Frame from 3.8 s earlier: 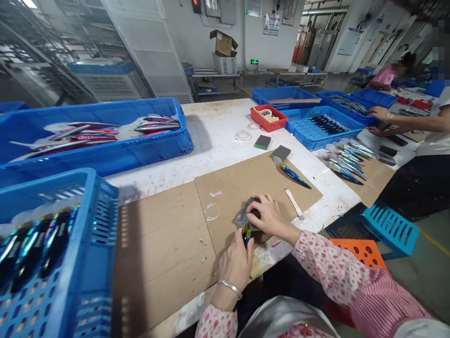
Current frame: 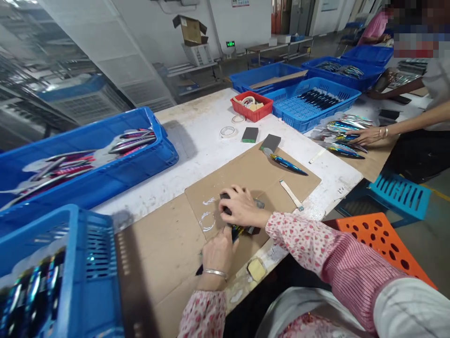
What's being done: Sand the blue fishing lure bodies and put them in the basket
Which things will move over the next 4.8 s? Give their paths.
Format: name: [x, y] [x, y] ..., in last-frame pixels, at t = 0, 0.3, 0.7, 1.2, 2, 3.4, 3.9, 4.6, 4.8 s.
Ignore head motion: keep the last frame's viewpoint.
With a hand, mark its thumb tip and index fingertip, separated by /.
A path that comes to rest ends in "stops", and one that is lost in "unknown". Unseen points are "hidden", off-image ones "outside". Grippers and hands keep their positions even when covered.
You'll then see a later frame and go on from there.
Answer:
shiny blue fishing lure with clear lip: [232, 238] [236, 242] [240, 239] stops
dark gray and green sanding sponge: [226, 205] [259, 188] [259, 184] stops
flat cream-colored scraper stick: [291, 194] [292, 194] [294, 193] [279, 198] [278, 214] [262, 200] stops
left hand: [232, 238]/[230, 231] [242, 237]/[233, 229] stops
right hand: [226, 211]/[227, 209] [258, 183]/[257, 175] [299, 198]/[297, 194] [278, 205]/[278, 201] [271, 207]/[264, 204] [248, 213]/[249, 218] stops

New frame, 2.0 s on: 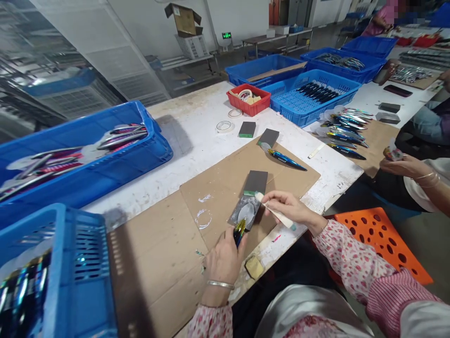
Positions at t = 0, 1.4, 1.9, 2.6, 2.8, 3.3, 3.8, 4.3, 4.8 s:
flat cream-colored scraper stick: [276, 211] [260, 197] [261, 197] [262, 196] [261, 197] [262, 197] [262, 197] [262, 197] [269, 198]
right hand: [268, 204]/[261, 201] [245, 211]/[246, 215] [246, 210]/[247, 215] [246, 209]/[247, 214] [244, 211]/[247, 215] [245, 211]/[246, 215] [245, 211]/[246, 215] [245, 210]/[246, 214] [250, 211]/[249, 211]

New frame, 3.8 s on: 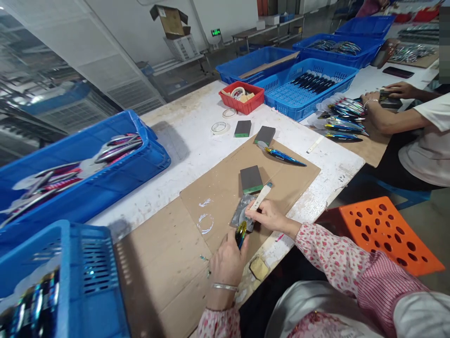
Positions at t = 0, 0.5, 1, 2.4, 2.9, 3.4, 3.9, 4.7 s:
shiny blue fishing lure with clear lip: [240, 238] [241, 238] [243, 237] [225, 245] [232, 240] [233, 238] [235, 236] [236, 236]
dark gray and green sanding sponge: [251, 179] [251, 179] [251, 179] [251, 179] [252, 181] [253, 182] [247, 200] [241, 196]
flat cream-colored scraper stick: [261, 197] [260, 198] [268, 198] [285, 198] [294, 184] stops
left hand: [244, 236]/[235, 233] [244, 236]/[235, 234] [246, 236]/[236, 237] [234, 239]/[227, 230] stops
right hand: [245, 212]/[247, 216] [246, 212]/[247, 215] [250, 212]/[250, 212] [271, 197]/[267, 197] [256, 193]/[250, 175] [253, 194]/[252, 181] [249, 216]/[239, 199] [236, 206]/[232, 200]

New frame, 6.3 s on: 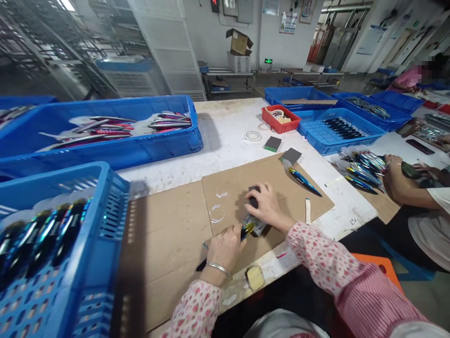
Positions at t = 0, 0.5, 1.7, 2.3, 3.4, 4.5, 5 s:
dark gray and green sanding sponge: [254, 199] [248, 203] [265, 201] [246, 204] [252, 202] [258, 191] [267, 184]
right hand: [249, 206]/[249, 200] [245, 210]/[244, 202] [253, 207]/[252, 201] [246, 212]/[244, 204] [249, 207]/[248, 200] [244, 203]/[248, 192] [250, 189]/[255, 179]

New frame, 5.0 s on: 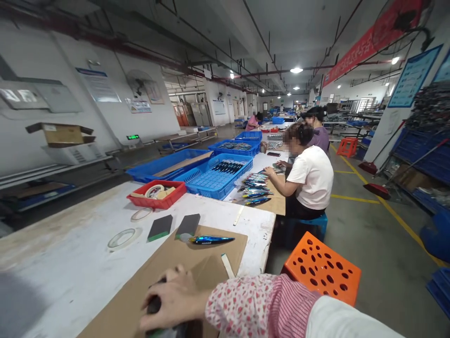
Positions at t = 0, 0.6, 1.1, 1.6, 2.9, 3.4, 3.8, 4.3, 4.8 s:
dark gray and green sanding sponge: [155, 300] [171, 296] [169, 298] [172, 321] hidden hidden [162, 325] [171, 292] [176, 285]
right hand: [129, 337]/[136, 309] [157, 317]/[159, 301] [160, 322]/[162, 310] [159, 334]/[158, 322] unknown

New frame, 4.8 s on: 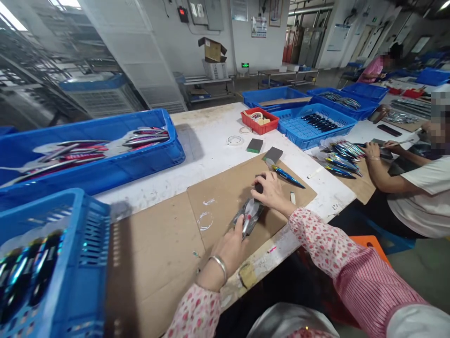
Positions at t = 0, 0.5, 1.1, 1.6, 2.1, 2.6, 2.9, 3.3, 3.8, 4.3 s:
shiny blue fishing lure with clear lip: [243, 239] [240, 233] stops
dark gray and green sanding sponge: [259, 186] [263, 183] [246, 198] [254, 188] [260, 195] [258, 195] [263, 194] [261, 195] [249, 200] [265, 187]
right hand: [254, 190]/[254, 185] [256, 188]/[256, 183] [245, 203]/[244, 197] [248, 197]/[247, 191] [250, 204]/[249, 198] [252, 202]/[251, 197] [253, 203]/[251, 199] [251, 204]/[249, 198] [249, 204]/[248, 198] [256, 193]/[256, 189]

